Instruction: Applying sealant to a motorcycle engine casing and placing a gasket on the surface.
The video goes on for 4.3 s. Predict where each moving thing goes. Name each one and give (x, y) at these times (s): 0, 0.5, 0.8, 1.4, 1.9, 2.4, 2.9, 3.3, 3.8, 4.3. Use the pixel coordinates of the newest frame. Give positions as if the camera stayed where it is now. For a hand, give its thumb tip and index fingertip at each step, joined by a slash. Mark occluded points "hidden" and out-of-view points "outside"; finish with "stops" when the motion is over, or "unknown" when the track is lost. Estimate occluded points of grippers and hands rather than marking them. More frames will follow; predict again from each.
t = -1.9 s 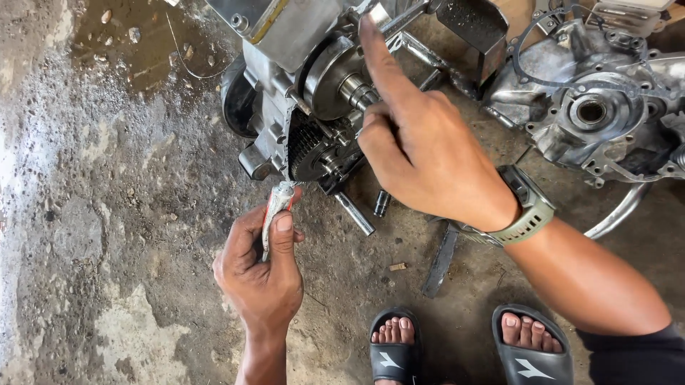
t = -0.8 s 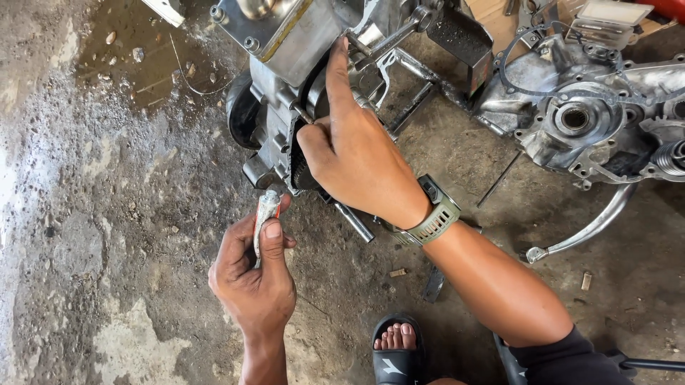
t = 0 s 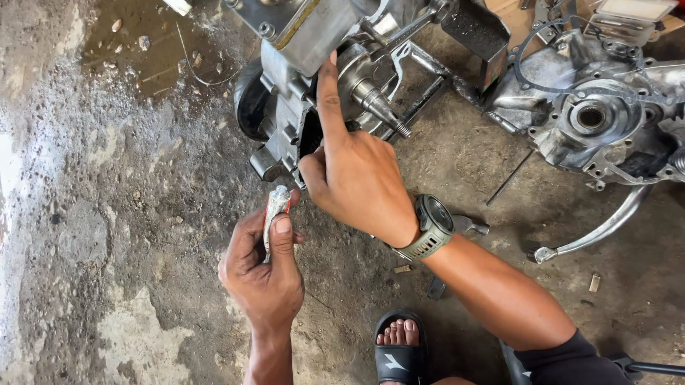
small sealant tube: (275, 214) (268, 218) (261, 221) (217, 231) (220, 232) (214, 230) (217, 229) (215, 233) (224, 229) (236, 229)
left hand: (284, 219)/(283, 207) (278, 226)/(276, 217) (270, 230)/(266, 219) (226, 243)/(229, 229) (228, 242)/(232, 231) (222, 244)/(227, 230) (223, 244)/(227, 229) (222, 246)/(228, 235) (230, 244)/(235, 233) (243, 241)/(247, 231)
right hand: (315, 153)/(333, 64) (303, 172)/(319, 90) (287, 192)/(298, 109) (301, 170)/(316, 87) (301, 169)/(313, 84) (298, 178)/(309, 106) (300, 185)/(313, 117) (304, 189)/(315, 117) (312, 187)/(319, 116) (317, 190)/(316, 131)

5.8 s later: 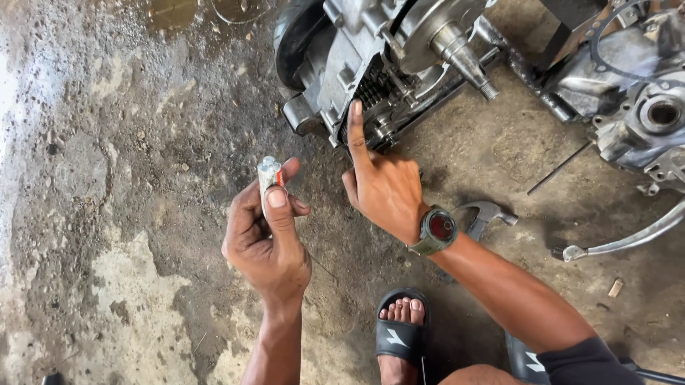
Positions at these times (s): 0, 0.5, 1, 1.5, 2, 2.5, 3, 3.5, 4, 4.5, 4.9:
small sealant tube: (270, 181) (265, 180) (358, 205) (420, 211) (423, 228) (449, 237) (560, 218) (605, 234) outside outside outside
left hand: (276, 194)/(279, 184) (272, 194)/(276, 183) (366, 214)/(369, 204) (431, 222)/(436, 220) (436, 236)/(436, 243) (465, 241)/(464, 252) (574, 225)/(578, 214) (627, 232)/(637, 223) outside outside outside
right hand: (348, 168)/(360, 112) (340, 180)/(349, 124) (406, 197)/(433, 125) (454, 214)/(485, 139) (448, 229)/(476, 164) (487, 234)/(491, 194) (613, 210)/(619, 180) (648, 211)/(629, 197) outside outside outside

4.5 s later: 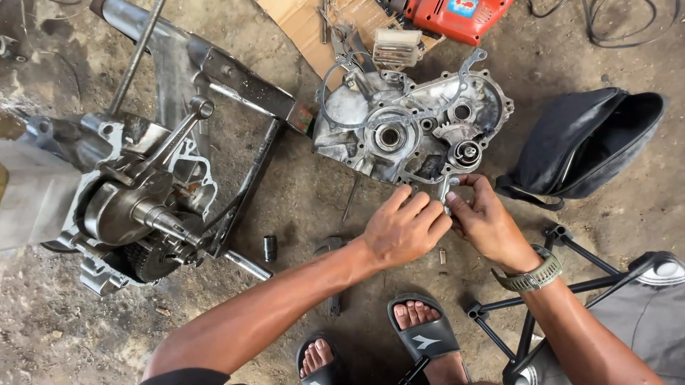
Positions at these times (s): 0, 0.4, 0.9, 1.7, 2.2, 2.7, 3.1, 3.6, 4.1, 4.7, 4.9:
small sealant tube: (445, 209) (437, 207) (447, 239) (472, 244) stops
gray crankcase gasket: (400, 111) (400, 111) (398, 110) (373, 203) (330, 271) (296, 261) (228, 280) (136, 326) (219, 284) (171, 243) (177, 239)
left hand: (443, 213)/(436, 218) (433, 223)/(430, 210) (345, 133)/(355, 109) (337, 196)/(327, 203) (289, 295)/(293, 279) (240, 315)/(229, 265) (93, 327)/(142, 306) outside (175, 357)/(175, 317) (117, 301)/(118, 285) (122, 288)/(121, 272)
right hand: (454, 195)/(454, 182) (457, 191)/(461, 174) (461, 234)/(463, 207) (492, 201)/(526, 176) (355, 284)/(373, 228) (333, 267)/(343, 217) (298, 295)/(232, 191) (220, 267)/(121, 171) (191, 308)/(47, 272) (152, 216)/(61, 152) (150, 199)/(66, 141)

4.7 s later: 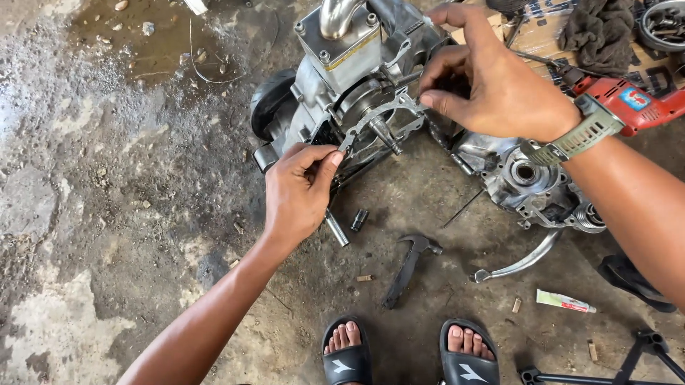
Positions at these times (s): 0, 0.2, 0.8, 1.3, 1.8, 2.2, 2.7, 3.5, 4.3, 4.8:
gray crankcase gasket: (377, 144) (378, 145) (375, 131) (373, 126) (374, 125) (374, 126) (371, 125) (369, 130) (369, 122) (366, 123)
left hand: (339, 157)/(338, 150) (340, 153)/(339, 145) (333, 146)/(331, 142) (331, 148)/(330, 145) (341, 133)/(335, 132) (341, 133)/(336, 131) (335, 128)/(331, 133) (339, 140)/(327, 139) (336, 137)/(317, 139) (345, 132)/(308, 122)
right hand: (427, 103)/(431, 29) (426, 94)/(434, 25) (423, 65)/(444, 8) (420, 61)/(442, 23) (415, 68)/(436, 18) (412, 74)/(439, 2) (409, 61)/(437, 36) (414, 118)/(442, 70) (403, 107)/(445, 61) (391, 112)/(435, 76)

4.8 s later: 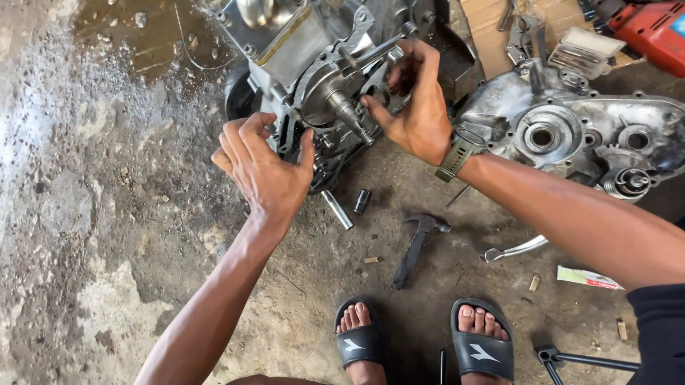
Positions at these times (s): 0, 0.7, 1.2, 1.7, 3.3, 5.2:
left hand: (307, 127)/(266, 121) (317, 142)/(298, 136) (319, 133)/(309, 122) (313, 133)/(301, 130) (282, 113)/(257, 114) (284, 111)/(301, 76)
right hand: (365, 93)/(405, 46) (370, 116)/(393, 77) (355, 121)/(377, 83) (355, 124)/(375, 81) (381, 89)/(402, 63) unknown

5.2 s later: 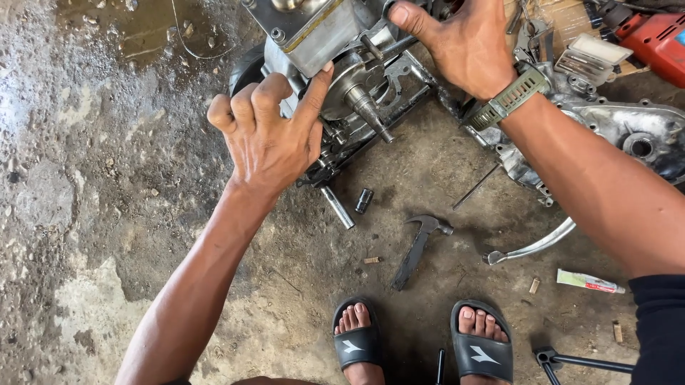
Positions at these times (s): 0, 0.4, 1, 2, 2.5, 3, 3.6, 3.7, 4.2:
gray crankcase gasket: (351, 101) (342, 104) (344, 107) (343, 112) (340, 111) (341, 109) (341, 100) stops
left hand: (296, 104)/(319, 67) (280, 132)/(242, 110) (289, 143)/(252, 118) (290, 136)/(245, 106) (288, 159)/(250, 127) (306, 121)/(245, 79) (308, 117)/(249, 72) (309, 117)/(249, 73) (319, 67)/(339, 11)

